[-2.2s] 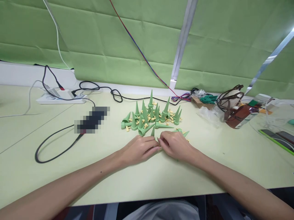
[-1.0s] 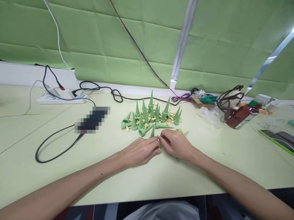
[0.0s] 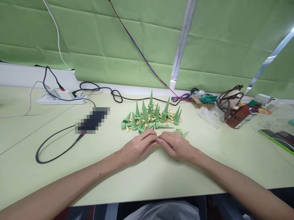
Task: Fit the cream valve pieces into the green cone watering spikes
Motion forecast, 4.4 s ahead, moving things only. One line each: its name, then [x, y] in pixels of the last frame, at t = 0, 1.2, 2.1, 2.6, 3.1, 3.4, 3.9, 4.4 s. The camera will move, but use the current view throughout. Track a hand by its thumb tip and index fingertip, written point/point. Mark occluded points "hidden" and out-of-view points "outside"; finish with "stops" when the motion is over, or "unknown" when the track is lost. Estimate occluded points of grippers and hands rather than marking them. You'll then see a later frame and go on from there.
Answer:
cream valve piece: hidden [159, 138] [162, 131] [158, 135] stops
left hand: [156, 143]/[159, 143] [156, 142]/[156, 142] [152, 136]/[151, 137] [154, 134]/[148, 137] [154, 136]/[148, 138] [154, 136]/[148, 138] [154, 137]/[150, 139] [153, 137]/[151, 138]
right hand: [159, 141]/[160, 146] [160, 141]/[161, 144] [163, 133]/[161, 135] [160, 137]/[158, 139] [159, 139]/[157, 141] [158, 140]/[158, 142] [158, 140]/[157, 143] [158, 139]/[160, 144]

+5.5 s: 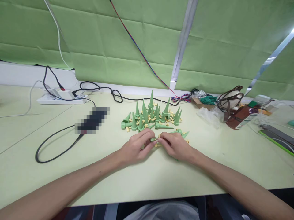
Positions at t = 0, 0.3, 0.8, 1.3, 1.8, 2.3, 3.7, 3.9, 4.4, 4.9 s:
green cone watering spike: [152, 140] [153, 141] [160, 136] [159, 140] [159, 141] [158, 139] [157, 136] stops
cream valve piece: [157, 139] [158, 138] [163, 133] [162, 134] [164, 133] hidden [162, 135] [161, 137] stops
left hand: [154, 142]/[155, 142] [155, 149]/[157, 143] [151, 143]/[159, 137] [155, 138]/[154, 144] [157, 141]/[154, 143] [156, 143]/[159, 140] [153, 134]/[148, 148] [156, 139]/[153, 148] [157, 142]/[158, 141] [156, 144]/[150, 146]
right hand: [159, 139]/[161, 144] [160, 138]/[163, 144] [164, 131]/[166, 138] [166, 132]/[163, 136] [166, 133]/[163, 137] [165, 134]/[166, 143] [165, 133]/[161, 137] [164, 135]/[160, 140] [163, 135]/[159, 138] [163, 135]/[158, 137]

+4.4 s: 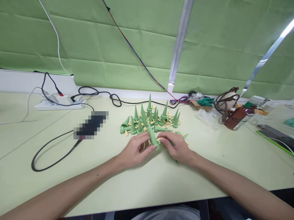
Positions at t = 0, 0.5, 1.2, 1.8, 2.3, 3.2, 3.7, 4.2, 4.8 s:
green cone watering spike: [153, 138] [154, 140] [155, 147] [155, 142] [156, 146] [153, 142] [155, 147] [156, 142] [154, 141]
left hand: [156, 146]/[157, 145] [155, 147]/[149, 150] [150, 148]/[159, 145] [150, 141]/[151, 135] [155, 143]/[152, 148] [155, 146]/[157, 139] [151, 145]/[158, 142] [149, 138]/[147, 151] [153, 142]/[153, 148]
right hand: [162, 138]/[158, 141] [161, 138]/[157, 141] [160, 139]/[163, 147] [162, 136]/[163, 144] [162, 139]/[160, 144] [160, 143]/[164, 150] [162, 144]/[170, 152] [163, 139]/[164, 147] [161, 143]/[160, 147]

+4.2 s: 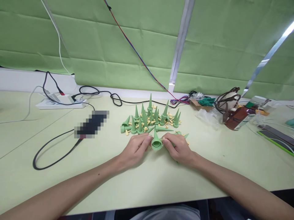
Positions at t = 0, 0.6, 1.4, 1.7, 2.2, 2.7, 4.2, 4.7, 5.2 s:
left hand: [149, 137]/[148, 150] [154, 142]/[154, 148] [156, 147]/[158, 143] [154, 146]/[159, 141] [153, 144]/[156, 138] [152, 136]/[146, 150] [154, 146]/[155, 145] [153, 143]/[151, 149] [151, 138]/[146, 153]

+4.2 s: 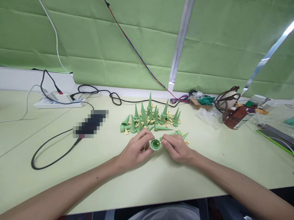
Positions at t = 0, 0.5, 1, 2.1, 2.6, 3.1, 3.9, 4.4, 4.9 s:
green cone watering spike: [155, 145] [157, 144] [155, 143] [154, 139] [155, 142] [156, 146] [156, 139] [156, 140] [155, 147]
left hand: [153, 146]/[155, 144] [153, 143]/[150, 149] [150, 138]/[146, 153] [156, 148]/[158, 144] [155, 147]/[160, 141] [152, 147]/[160, 142] [152, 143]/[153, 137] [150, 135]/[146, 148] [153, 138]/[147, 152]
right hand: [162, 142]/[170, 148] [164, 138]/[170, 148] [162, 140]/[164, 147] [161, 140]/[164, 145] [160, 140]/[165, 146] [161, 141]/[167, 148] [163, 137]/[165, 145] [164, 138]/[162, 144] [162, 142]/[160, 147]

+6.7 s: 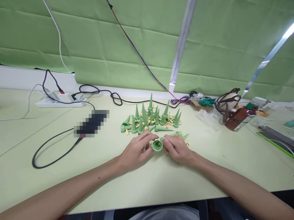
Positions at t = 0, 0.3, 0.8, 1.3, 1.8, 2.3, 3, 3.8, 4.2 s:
left hand: [153, 145]/[159, 141] [151, 142]/[154, 142] [153, 138]/[148, 152] [158, 146]/[160, 144] [157, 149]/[157, 146] [154, 147]/[161, 144] [157, 141]/[149, 154] [159, 150]/[159, 147] [154, 148]/[159, 145]
right hand: [164, 140]/[168, 151] [163, 140]/[166, 148] [163, 141]/[161, 147] [163, 141]/[167, 149] [162, 141]/[169, 150] [162, 140]/[167, 150] [164, 140]/[166, 148] [165, 141]/[169, 152] [164, 141]/[169, 153]

